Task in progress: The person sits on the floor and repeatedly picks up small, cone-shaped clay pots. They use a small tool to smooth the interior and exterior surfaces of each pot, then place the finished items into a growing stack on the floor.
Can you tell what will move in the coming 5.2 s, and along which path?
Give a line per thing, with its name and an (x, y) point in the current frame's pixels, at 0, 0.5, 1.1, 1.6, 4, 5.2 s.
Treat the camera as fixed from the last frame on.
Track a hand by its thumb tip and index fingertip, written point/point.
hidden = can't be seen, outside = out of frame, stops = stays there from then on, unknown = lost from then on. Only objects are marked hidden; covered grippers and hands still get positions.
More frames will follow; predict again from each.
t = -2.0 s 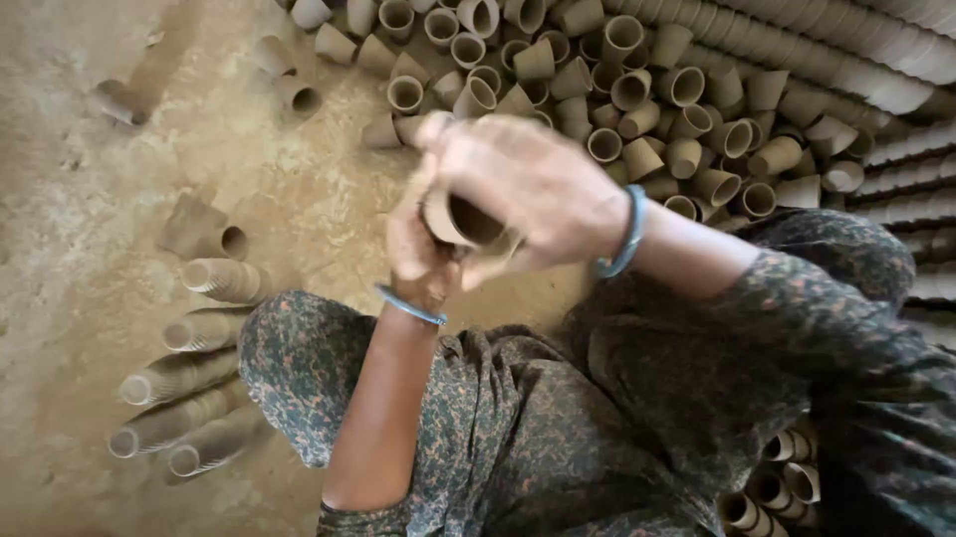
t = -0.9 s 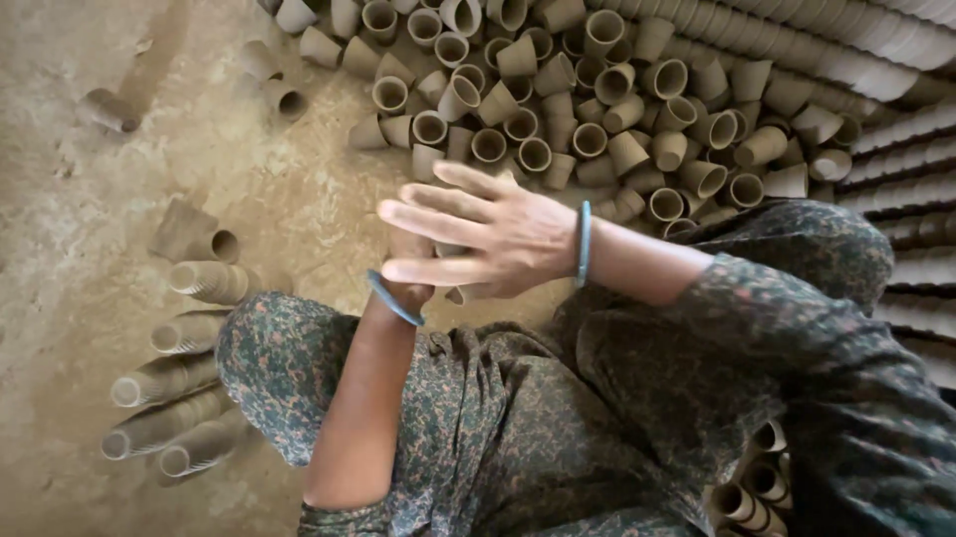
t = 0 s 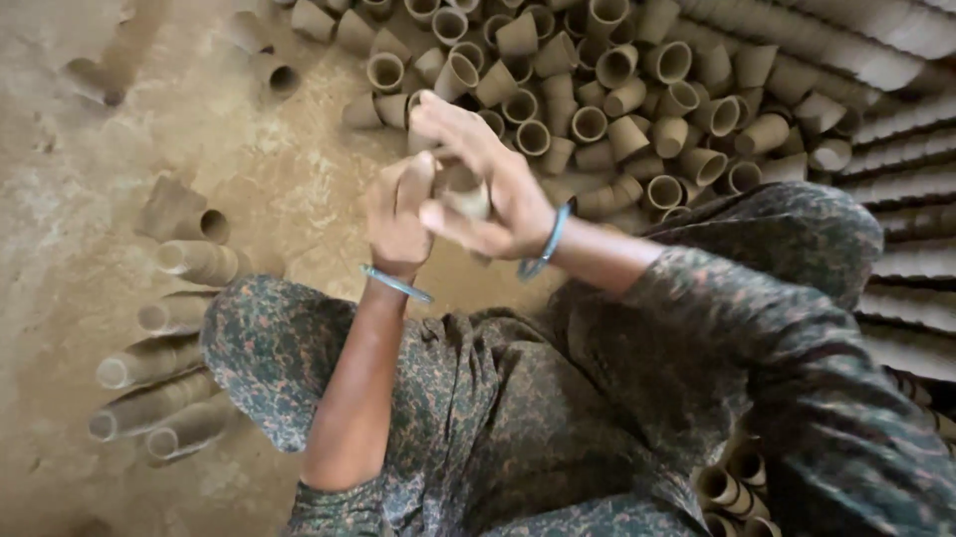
flat grey smoothing pad: (471, 201) (458, 230) (480, 149) (485, 149) hidden (485, 144)
small clay pot: (448, 194) (447, 245) (444, 216) (227, 203) hidden (150, 447)
left hand: (433, 182)/(427, 163) (451, 197)/(455, 194) (408, 166)/(444, 185) (152, 184)/(178, 156) unknown
right hand: (418, 239)/(411, 152) (424, 275)/(394, 212) (440, 97)/(438, 107) (442, 108)/(445, 92) (707, 226)/(710, 219) (429, 220)/(395, 122)

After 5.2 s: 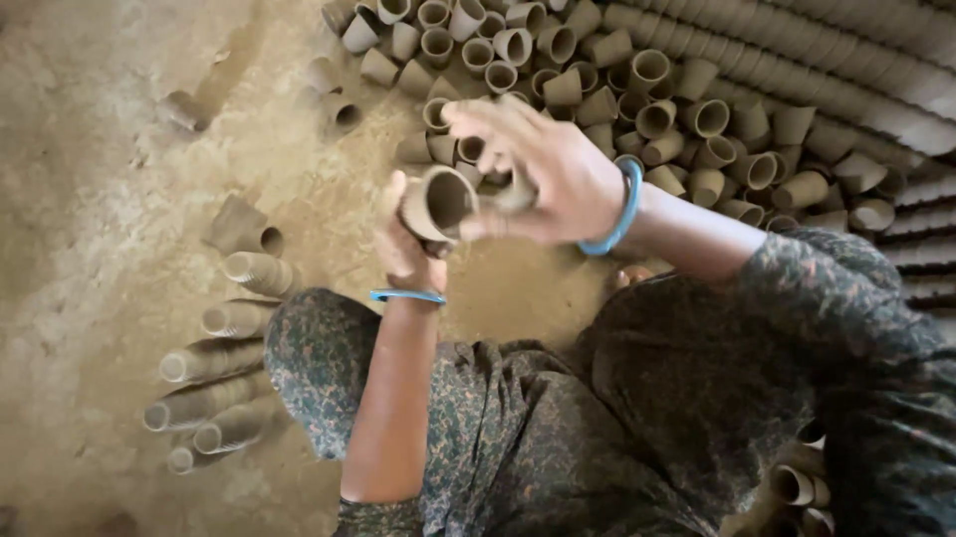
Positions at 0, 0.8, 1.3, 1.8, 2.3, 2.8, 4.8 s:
flat grey smoothing pad: (515, 179) (480, 216) (508, 217) (497, 213) (479, 234) (514, 169) (567, 247)
small clay pot: (439, 204) (462, 216) (484, 229) (474, 214) (471, 258) (471, 231) hidden
left hand: (393, 178)/(424, 189) (430, 198)/(451, 205) (459, 194)/(468, 198) (464, 210)/(452, 186) (486, 220)/(487, 208) (440, 194)/(470, 207) unknown
right hand: (460, 248)/(433, 158) (447, 242)/(438, 140) (470, 187)/(465, 143) (456, 230)/(451, 164) (450, 285)/(423, 216) (484, 114)/(480, 106) (557, 209)/(561, 216)

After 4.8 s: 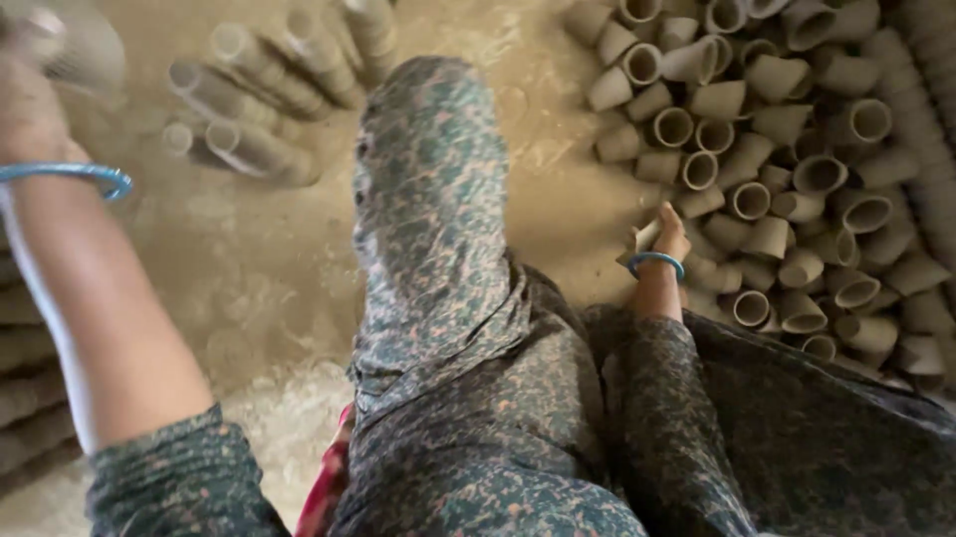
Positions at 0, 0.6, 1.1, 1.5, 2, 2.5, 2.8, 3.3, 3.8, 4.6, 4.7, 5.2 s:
flat grey smoothing pad: (642, 242) (659, 238) (707, 183) (885, 250) (766, 224) (722, 230) (767, 226) (784, 219) (781, 220) (779, 212) (763, 209) (759, 217)
small clay pot: hidden (193, 131) (208, 154) stops
small clay pot: hidden hidden (729, 68) (767, 124) (702, 206) (679, 184) (741, 188) (706, 208) (790, 183) (777, 197) (761, 189) (806, 218)
right hand: (668, 205)/(661, 213) (679, 199)/(673, 209) (756, 119)/(736, 83) (827, 217)/(884, 112) (693, 222)/(807, 157) (664, 229)/(774, 143) (780, 180)/(812, 131) (705, 224)/(810, 149) (809, 173)/(789, 121) (801, 162)/(789, 119) (714, 203)/(786, 128) (801, 141)/(772, 118)

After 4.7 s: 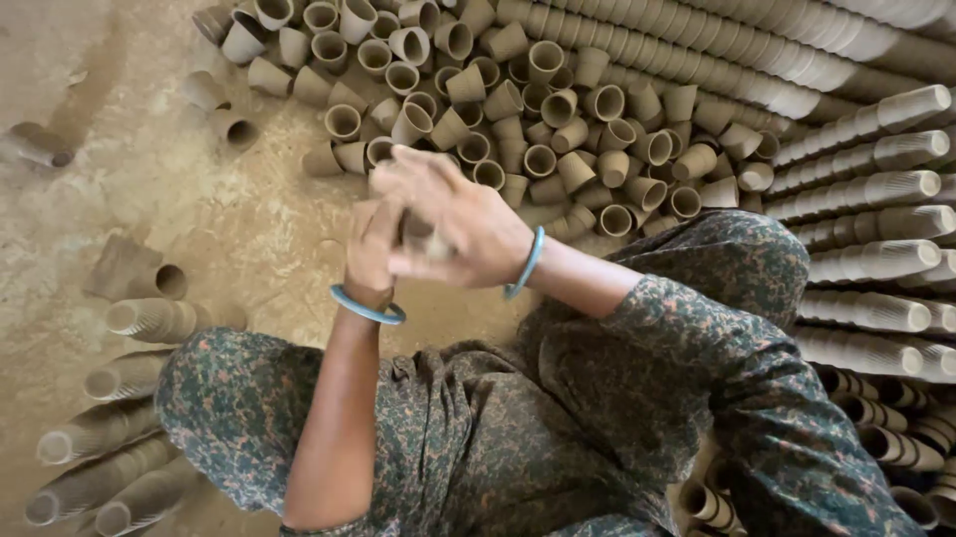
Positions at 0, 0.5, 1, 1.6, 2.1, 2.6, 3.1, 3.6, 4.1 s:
flat grey smoothing pad: (430, 239) (465, 219) (447, 193) hidden hidden hidden (499, 221) (498, 229) (431, 255)
small clay pot: (412, 231) (447, 229) (440, 222) (422, 229) (353, 242) outside outside outside outside
left hand: (401, 203)/(408, 182) (418, 193)/(417, 211) (413, 191)/(422, 206) (392, 188)/(419, 201) (337, 224)/(341, 224) outside outside (44, 536)/outside (251, 223)/(206, 195)
right hand: (399, 265)/(379, 189) (422, 164)/(404, 158) (405, 158)/(402, 134) (476, 247)/(495, 202) (477, 260)/(478, 229) (483, 236)/(493, 221) (482, 238)/(496, 199) (466, 232)/(483, 210) (382, 267)/(359, 210)

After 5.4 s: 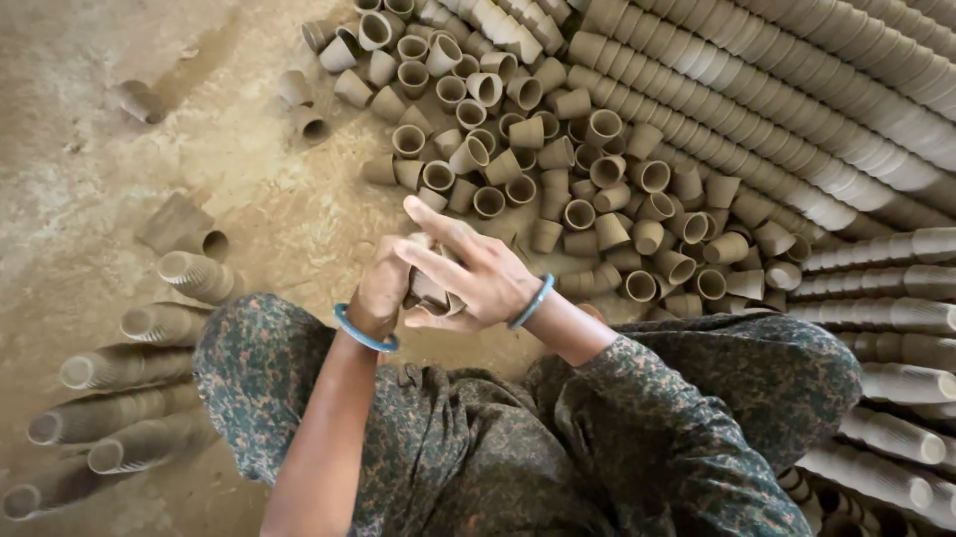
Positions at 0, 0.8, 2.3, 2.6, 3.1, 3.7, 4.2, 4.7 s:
flat grey smoothing pad: (433, 280) (451, 292) (463, 279) (472, 263) (466, 279) (474, 262) (499, 215) (526, 197)
small clay pot: (424, 286) (442, 292) (448, 260) (450, 263) (450, 276) (462, 276) (436, 254) (432, 213)
left hand: (420, 236)/(437, 249) (440, 255)/(446, 265) (428, 261)/(426, 234) (431, 232)/(437, 235) (432, 235)/(430, 245) (449, 238)/(452, 253) (401, 212)/(435, 221) (391, 208)/(414, 161)
right hand: (413, 307)/(413, 223) (413, 311)/(417, 237) (423, 279)/(429, 208) (445, 228)/(433, 199) (449, 223)/(429, 212) (451, 210)/(441, 185) (506, 152)/(476, 152) (549, 134)/(507, 120)

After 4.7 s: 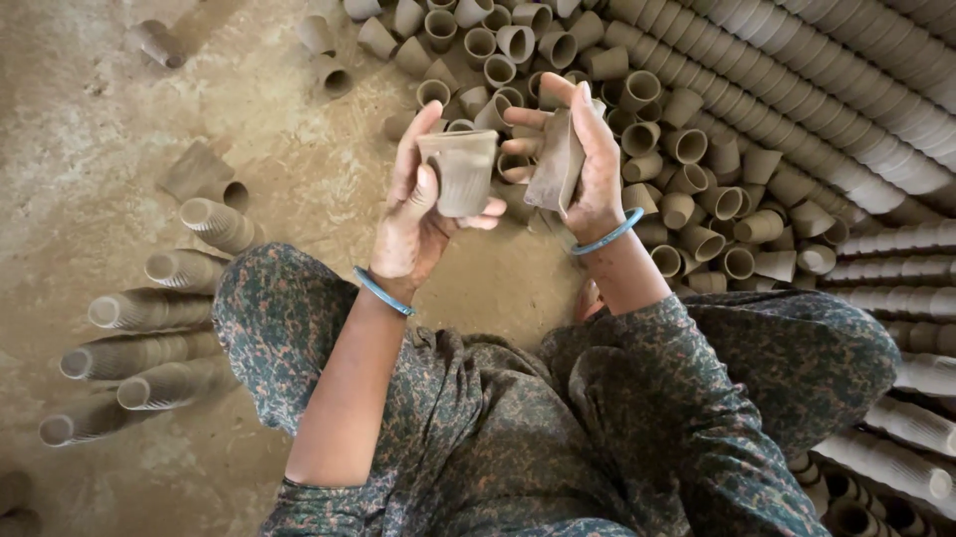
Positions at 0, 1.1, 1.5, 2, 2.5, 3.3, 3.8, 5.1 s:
flat grey smoothing pad: (557, 161) (511, 195) (497, 193) (501, 194) (503, 195) (496, 199) (499, 196) (500, 182)
small clay pot: (459, 172) (476, 157) (473, 155) (475, 162) (473, 162) (472, 166) (475, 162) (465, 156)
left hand: (417, 163)/(443, 115) (479, 197)/(482, 181) (475, 194)/(477, 178) (472, 203)/(479, 185) (473, 199)/(477, 178) (476, 201)/(476, 187) (477, 196)/(477, 187) (474, 184)/(468, 175)
right hand: (588, 92)/(542, 76) (501, 132)/(486, 133) (502, 134)/(486, 133) (506, 128)/(495, 130) (500, 130)/(491, 132) (503, 133)/(494, 136) (505, 127)/(499, 131) (507, 125)/(498, 126)

